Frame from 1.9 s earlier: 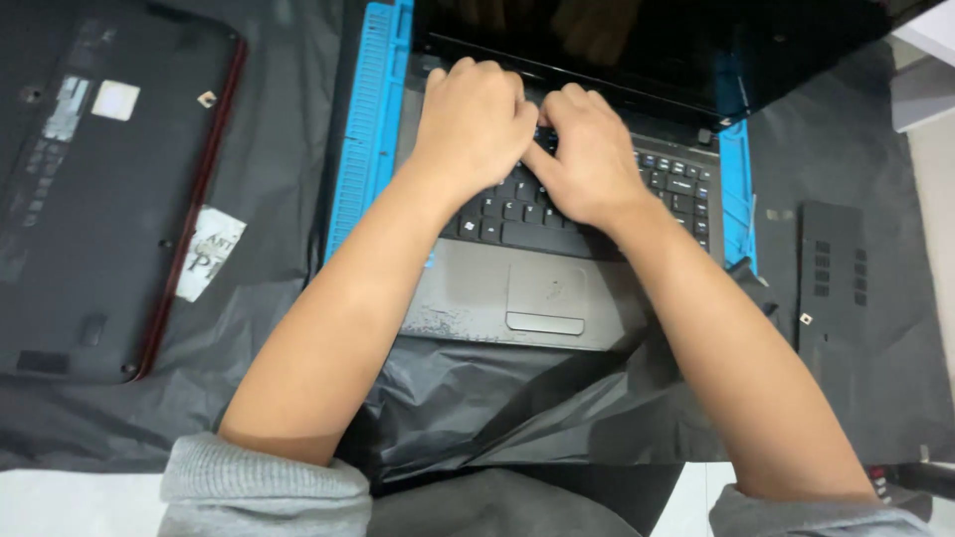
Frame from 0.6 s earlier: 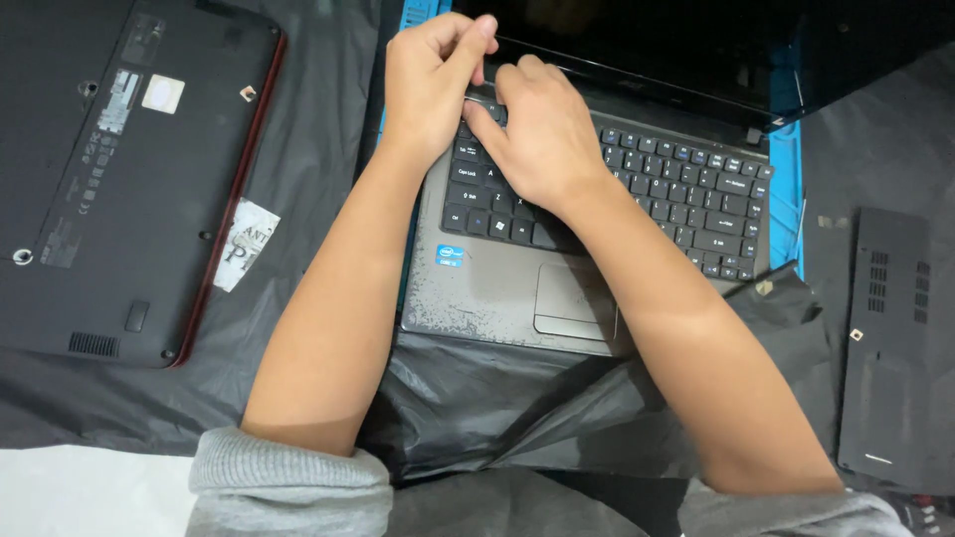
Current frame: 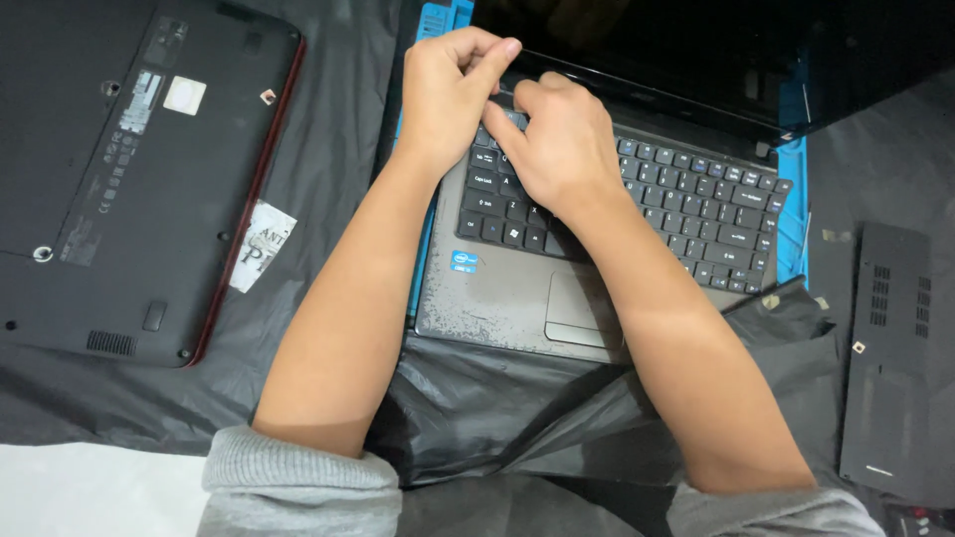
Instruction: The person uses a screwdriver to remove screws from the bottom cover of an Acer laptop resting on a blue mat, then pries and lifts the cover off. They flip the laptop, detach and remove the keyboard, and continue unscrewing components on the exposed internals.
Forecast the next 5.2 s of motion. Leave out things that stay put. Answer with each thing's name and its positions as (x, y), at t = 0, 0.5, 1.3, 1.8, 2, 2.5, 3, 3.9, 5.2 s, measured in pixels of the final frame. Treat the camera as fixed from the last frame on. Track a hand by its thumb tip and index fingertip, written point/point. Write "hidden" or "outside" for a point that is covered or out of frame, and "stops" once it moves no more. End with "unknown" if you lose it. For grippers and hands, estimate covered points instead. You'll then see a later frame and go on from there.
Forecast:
black laptop keyboard: (621, 197) (616, 197) (592, 204) (598, 207) (602, 203) (614, 172) (615, 166) (616, 160) (910, 409)
left hand: (512, 44)/(510, 60) (509, 32)/(507, 74) (531, 99)/(500, 109) (532, 85)/(489, 110) (533, 72)/(489, 105) (563, 107)/(573, 91) (551, 102)/(557, 91) (542, 99)/(552, 86) unknown
right hand: (484, 114)/(524, 123) (486, 108)/(525, 120) (749, 187)/(769, 197) (782, 193)/(821, 178) (793, 192)/(819, 186) (848, 179)/(821, 175) (831, 184)/(800, 176) (808, 197)/(797, 174) (948, 523)/outside

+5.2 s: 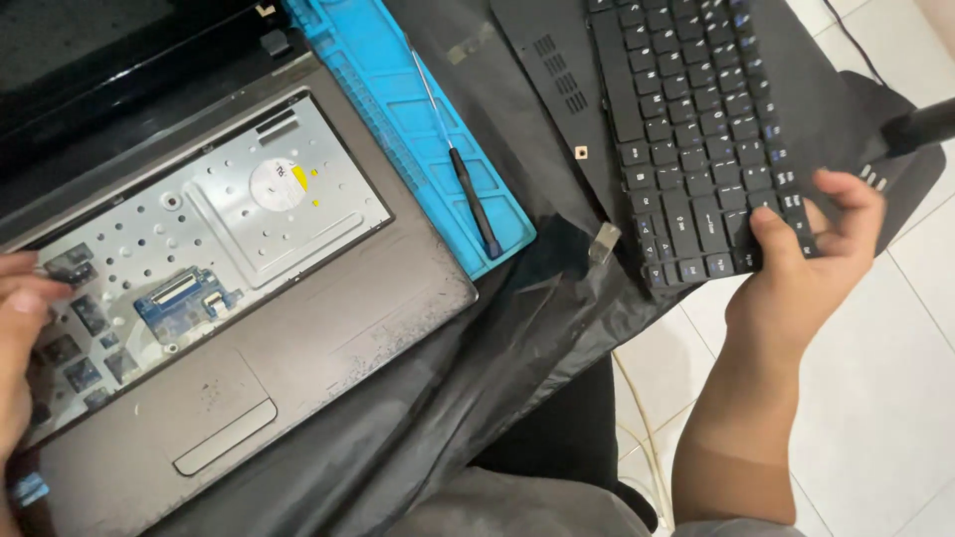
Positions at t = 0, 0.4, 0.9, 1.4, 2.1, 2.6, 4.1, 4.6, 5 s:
black laptop keyboard: (698, 112) (609, 129) (554, 141) stops
grey Acer laptop with black lid: (187, 268) (187, 268) (187, 268) (187, 268) (187, 268) (264, 203) (328, 170) (304, 184) (297, 188)
right hand: (765, 225)/(819, 194) (737, 201)/(758, 165) (543, 203)/(534, 159) (369, 200)/(396, 179) (42, 323)/(21, 301) outside outside outside outside

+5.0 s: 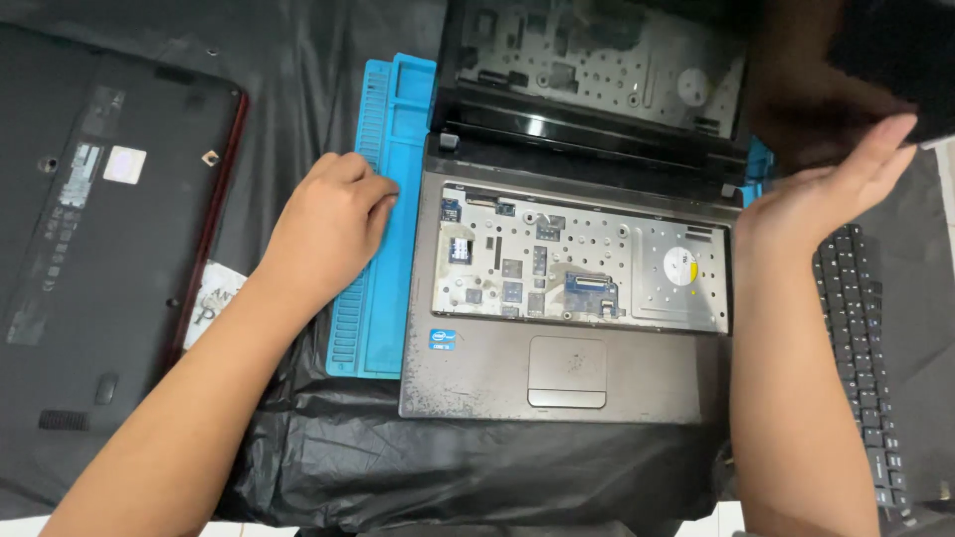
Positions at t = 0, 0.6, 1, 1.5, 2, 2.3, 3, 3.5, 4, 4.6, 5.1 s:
grey Acer laptop with black lid: (579, 257) (579, 279) (628, 286) (612, 300) (602, 297) (599, 291) (590, 277) (568, 265) (555, 245) (552, 237) (548, 233)
small blue and silver magnet: hidden (575, 100) (575, 100) (575, 100) (543, 69) (520, 47) (466, 66) (326, 145) hidden hidden (338, 226)
left hand: (388, 203)/(393, 195) (385, 186)/(383, 182) (415, 83)/(406, 82) (489, 75)/(482, 76) (565, 107)/(566, 100) (539, 61)/(548, 45) (468, 68)/(476, 56) (335, 149)/(345, 133) (362, 232)/(355, 211) (370, 230)/(358, 216) (359, 235)/(361, 211)
right hand: (896, 134)/(901, 106) (869, 224)/(853, 221) (857, 239)/(840, 247) (831, 264)/(829, 244) (816, 270)/(820, 243) (823, 254)/(823, 241) (810, 218)/(804, 225) (816, 186)/(819, 199) (787, 172)/(800, 188) (792, 181)/(838, 152) (783, 168)/(841, 147)

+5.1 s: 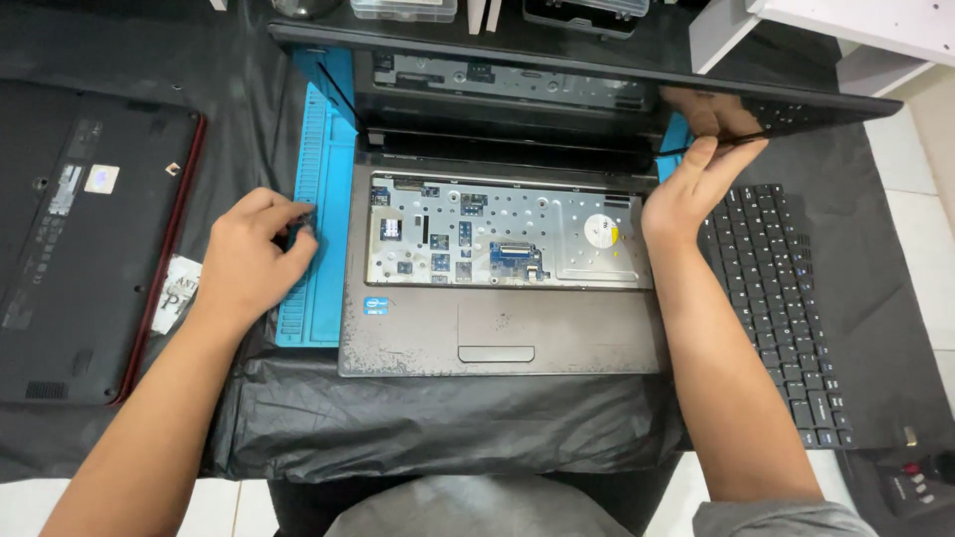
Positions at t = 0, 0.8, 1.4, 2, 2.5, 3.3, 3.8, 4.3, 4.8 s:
grey Acer laptop with black lid: (504, 227) (510, 234) (527, 236) (519, 230) stops
screwdriver with dark handle: hidden hidden hidden hidden (686, 250) (686, 250) (734, 230) (615, 194) (540, 194)
small blue and silver magnet: (295, 228) (314, 235) stops
left hand: (308, 231)/(309, 208) (310, 197)/(292, 150) (394, 71)/(315, 44) (414, 74)/(330, 24) (534, 204)/(554, 199) (536, 266)/(561, 188) (528, 263)/(567, 188) (522, 255)/(560, 192) (543, 213)/(557, 176)
right hand: (706, 140)/(761, 117) (699, 133)/(717, 110) (675, 132)/(750, 100) (659, 128)/(747, 93) (570, 204)/(569, 196) (687, 320)/(701, 304) (781, 291)/(786, 284) (687, 203)/(682, 191) (591, 226)/(583, 210)

